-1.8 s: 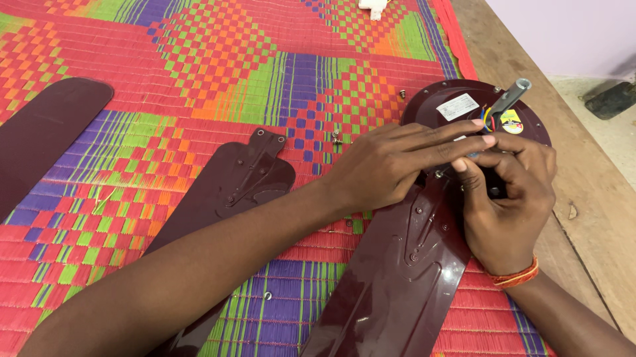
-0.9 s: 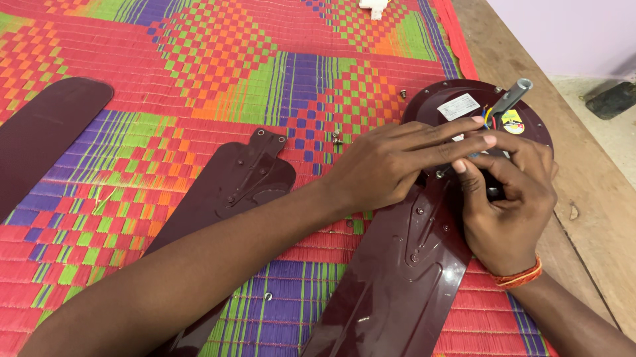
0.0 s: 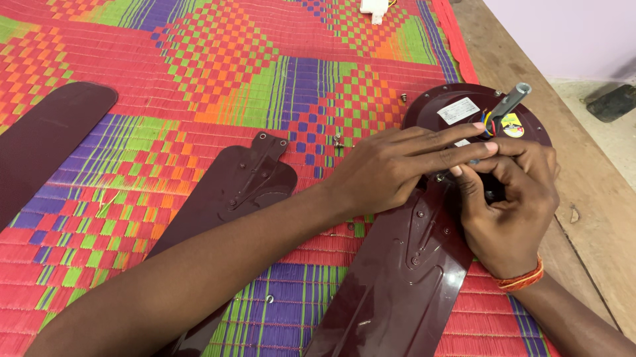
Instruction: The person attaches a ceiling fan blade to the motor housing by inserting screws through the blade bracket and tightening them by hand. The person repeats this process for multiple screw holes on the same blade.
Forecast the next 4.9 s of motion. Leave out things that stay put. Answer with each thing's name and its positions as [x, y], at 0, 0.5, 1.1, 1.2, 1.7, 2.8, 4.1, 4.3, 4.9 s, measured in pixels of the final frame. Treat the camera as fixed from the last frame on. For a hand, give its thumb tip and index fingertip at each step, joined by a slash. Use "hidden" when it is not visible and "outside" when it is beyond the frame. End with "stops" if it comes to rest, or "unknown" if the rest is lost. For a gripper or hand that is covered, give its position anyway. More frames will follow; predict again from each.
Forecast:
left hand: [435, 165]/[482, 149] [427, 162]/[480, 144] [424, 164]/[480, 144] [424, 163]/[481, 145] [418, 167]/[482, 144] [438, 169]/[508, 143] [430, 159]/[506, 129] stops
right hand: [456, 166]/[466, 168] [458, 162]/[467, 160] [459, 164]/[465, 165] [458, 164]/[465, 168] [456, 166]/[464, 164] [465, 175]/[473, 170] [466, 167]/[473, 151] [466, 166]/[472, 153] [472, 164]/[472, 152]

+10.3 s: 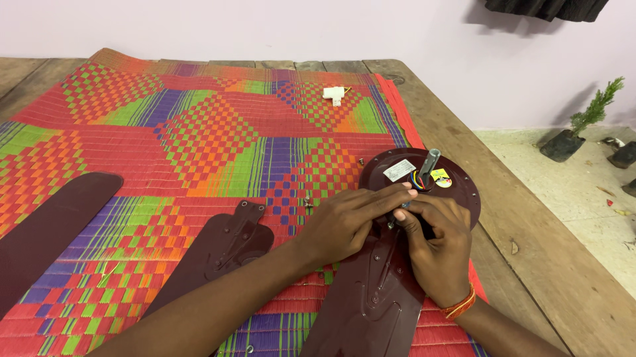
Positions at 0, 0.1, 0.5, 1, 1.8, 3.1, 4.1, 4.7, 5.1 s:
right hand: [397, 212]/[404, 207] [398, 212]/[402, 205] [398, 212]/[402, 207] [414, 207]/[411, 197] [412, 209]/[406, 197] [403, 208]/[407, 202] [403, 207]/[411, 211] [407, 210]/[409, 205] [409, 211]/[409, 202]

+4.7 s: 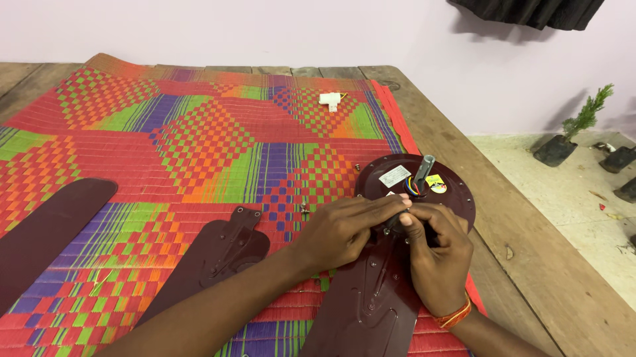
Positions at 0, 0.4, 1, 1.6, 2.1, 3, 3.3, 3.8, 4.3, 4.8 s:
left hand: [368, 223]/[405, 200] [369, 224]/[405, 202] [367, 222]/[405, 199] [368, 223]/[406, 203] [366, 225]/[404, 203] [365, 227]/[400, 205] [366, 226]/[402, 206] [367, 235]/[403, 205] [371, 239]/[406, 203] [376, 238]/[407, 200]

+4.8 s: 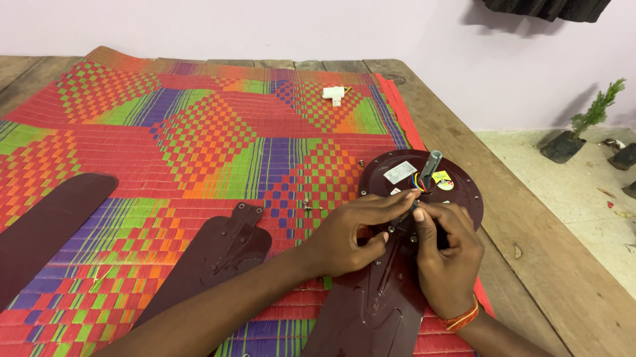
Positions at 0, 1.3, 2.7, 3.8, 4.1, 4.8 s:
left hand: [382, 237]/[415, 199] [385, 239]/[415, 208] [387, 255]/[432, 246] [391, 220]/[412, 192] stops
right hand: [417, 212]/[416, 208] [417, 216]/[408, 208] [399, 244]/[400, 248] [415, 217]/[423, 206] [410, 218]/[420, 202] [407, 220]/[411, 199]

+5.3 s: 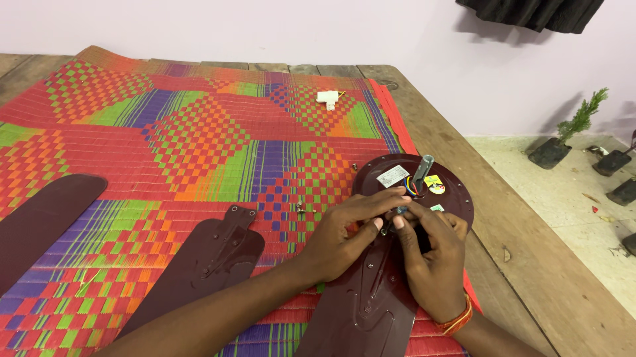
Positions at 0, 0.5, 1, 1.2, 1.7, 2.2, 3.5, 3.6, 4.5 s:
right hand: [395, 223]/[400, 202] [394, 222]/[398, 205] [395, 222]/[397, 207] [396, 223]/[395, 207] [395, 225]/[400, 207] [396, 224]/[399, 208] [408, 219]/[403, 204] stops

